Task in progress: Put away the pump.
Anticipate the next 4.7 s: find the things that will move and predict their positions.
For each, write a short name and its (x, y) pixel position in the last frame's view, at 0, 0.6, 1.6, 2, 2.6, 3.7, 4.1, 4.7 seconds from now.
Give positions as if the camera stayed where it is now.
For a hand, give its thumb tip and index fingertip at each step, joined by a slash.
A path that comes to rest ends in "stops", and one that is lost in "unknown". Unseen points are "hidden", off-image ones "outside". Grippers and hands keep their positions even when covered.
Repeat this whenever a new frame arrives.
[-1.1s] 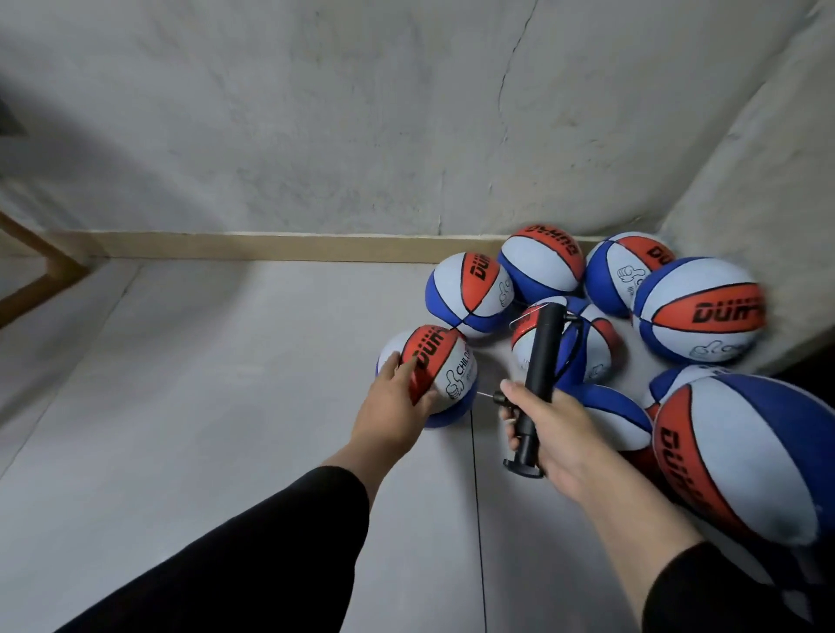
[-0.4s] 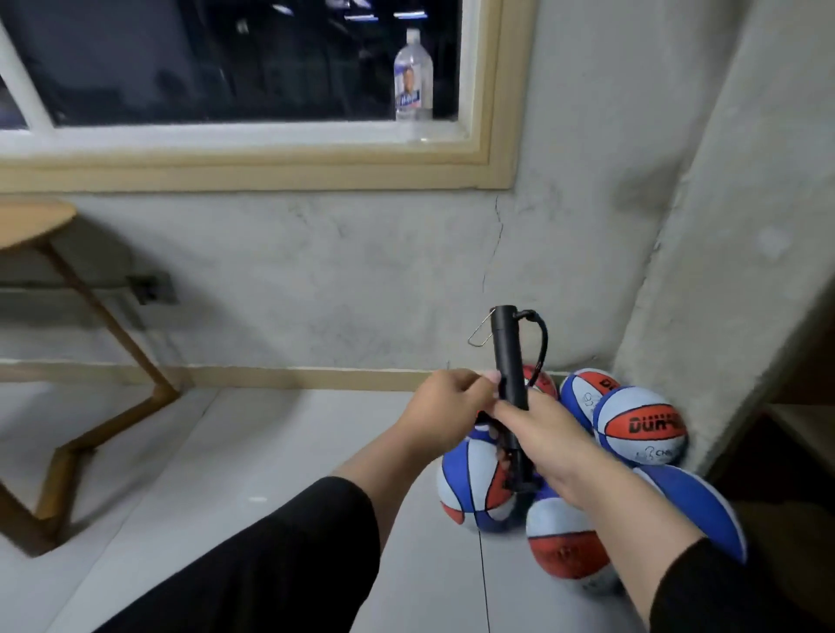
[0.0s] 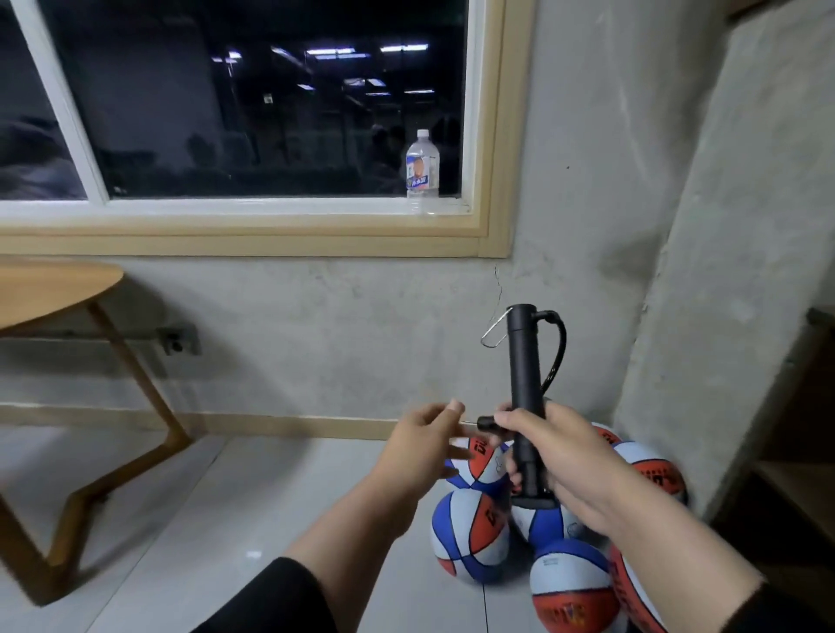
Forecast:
black hand pump: (527, 402) (494, 423) (443, 395) (471, 396) (483, 442) (495, 415) (510, 448) (506, 465)
left hand: (456, 399)/(471, 408) (503, 407)/(505, 420) (426, 380)/(464, 390) (444, 379)/(480, 420) (422, 399)/(438, 414) (478, 387)/(496, 390) (496, 393)/(498, 367) (479, 376)/(478, 377)
right hand: (494, 413)/(492, 414) (477, 448)/(474, 436) (485, 392)/(497, 372) (495, 389)/(509, 372) (512, 423)/(515, 382) (525, 363)/(509, 362) (535, 366)/(506, 376) (513, 373)/(483, 392)

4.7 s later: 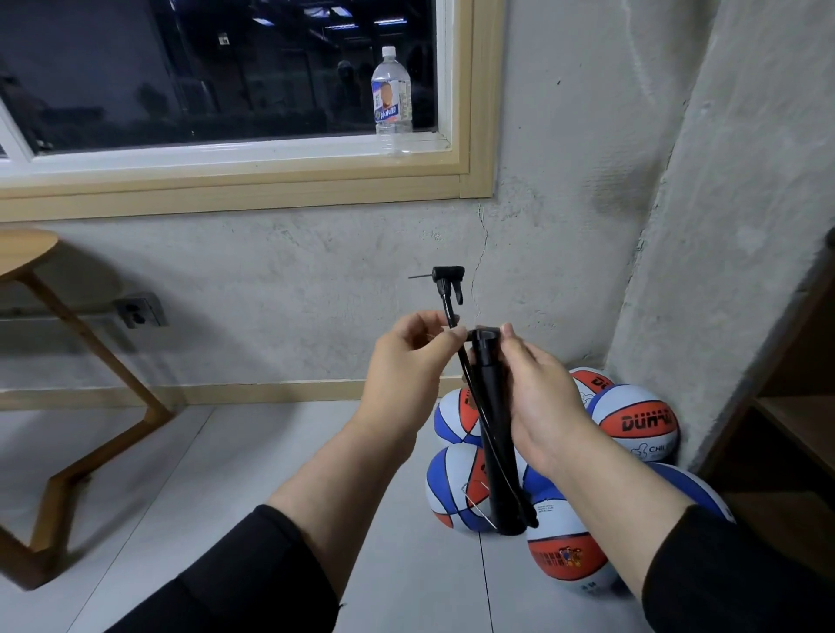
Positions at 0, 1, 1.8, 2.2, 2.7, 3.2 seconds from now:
black hand pump: (497, 428) (490, 449) (443, 487) (501, 608) outside outside
left hand: (462, 330)/(460, 331) (447, 331)/(449, 345) (394, 368)/(397, 380) (391, 515)/(393, 521) outside outside
right hand: (502, 323)/(467, 347) (449, 352)/(439, 358) (404, 435)/(407, 425) (443, 554)/(471, 555) outside outside

